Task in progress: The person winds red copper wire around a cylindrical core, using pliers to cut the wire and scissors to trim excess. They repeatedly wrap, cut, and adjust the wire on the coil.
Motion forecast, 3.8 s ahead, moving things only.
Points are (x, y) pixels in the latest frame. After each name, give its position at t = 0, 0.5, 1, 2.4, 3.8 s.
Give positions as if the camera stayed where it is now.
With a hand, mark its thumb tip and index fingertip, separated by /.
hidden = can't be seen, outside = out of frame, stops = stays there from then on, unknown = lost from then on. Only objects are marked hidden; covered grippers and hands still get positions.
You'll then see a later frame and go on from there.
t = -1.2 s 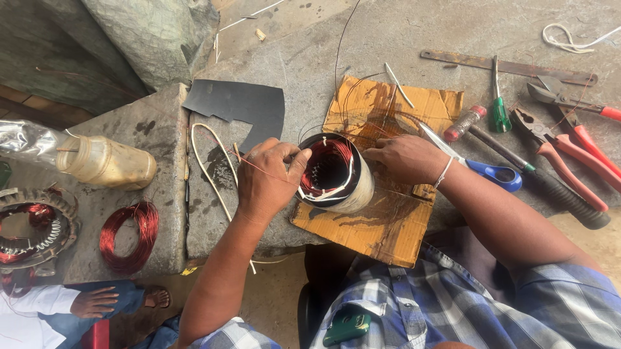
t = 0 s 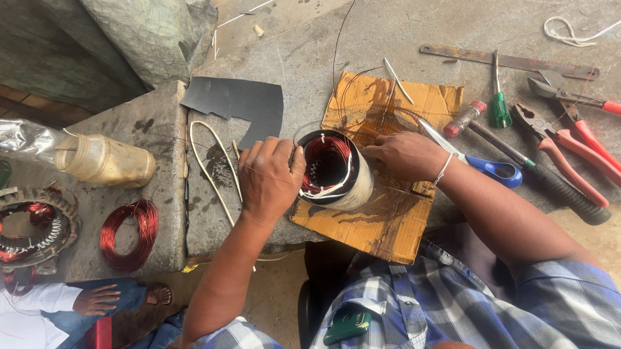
thin red copper wire strand: (247, 151) (267, 154) (229, 117) (296, 172) (198, 215)
left hand: (301, 149)/(291, 148) (296, 143)/(289, 153) (204, 94)/(214, 113) (311, 189)/(315, 180) (214, 237)/(222, 236)
right hand: (374, 170)/(365, 155) (376, 168)/(364, 153) (376, 171)/(364, 152) (382, 168)/(376, 158) (354, 138)/(343, 128)

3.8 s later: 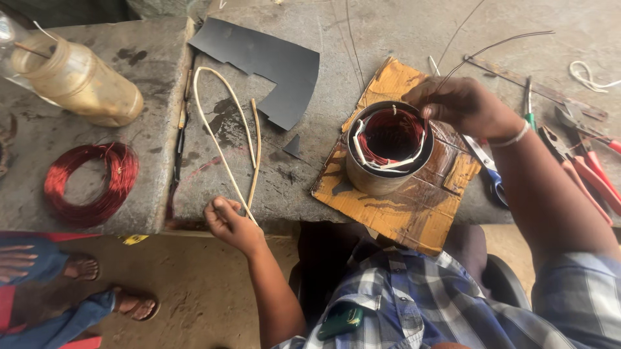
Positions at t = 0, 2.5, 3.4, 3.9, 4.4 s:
cylindrical motor stator with red windings: (389, 146) (412, 138) (410, 140) (412, 137) (414, 136)
thin red copper wire strand: (202, 170) (333, 64) (330, 62) (332, 52) (332, 49)
left hand: (216, 199)/(223, 199) (388, 107)/(398, 95) stops
right hand: (426, 116)/(413, 104) outside/(612, 107) outside outside unknown

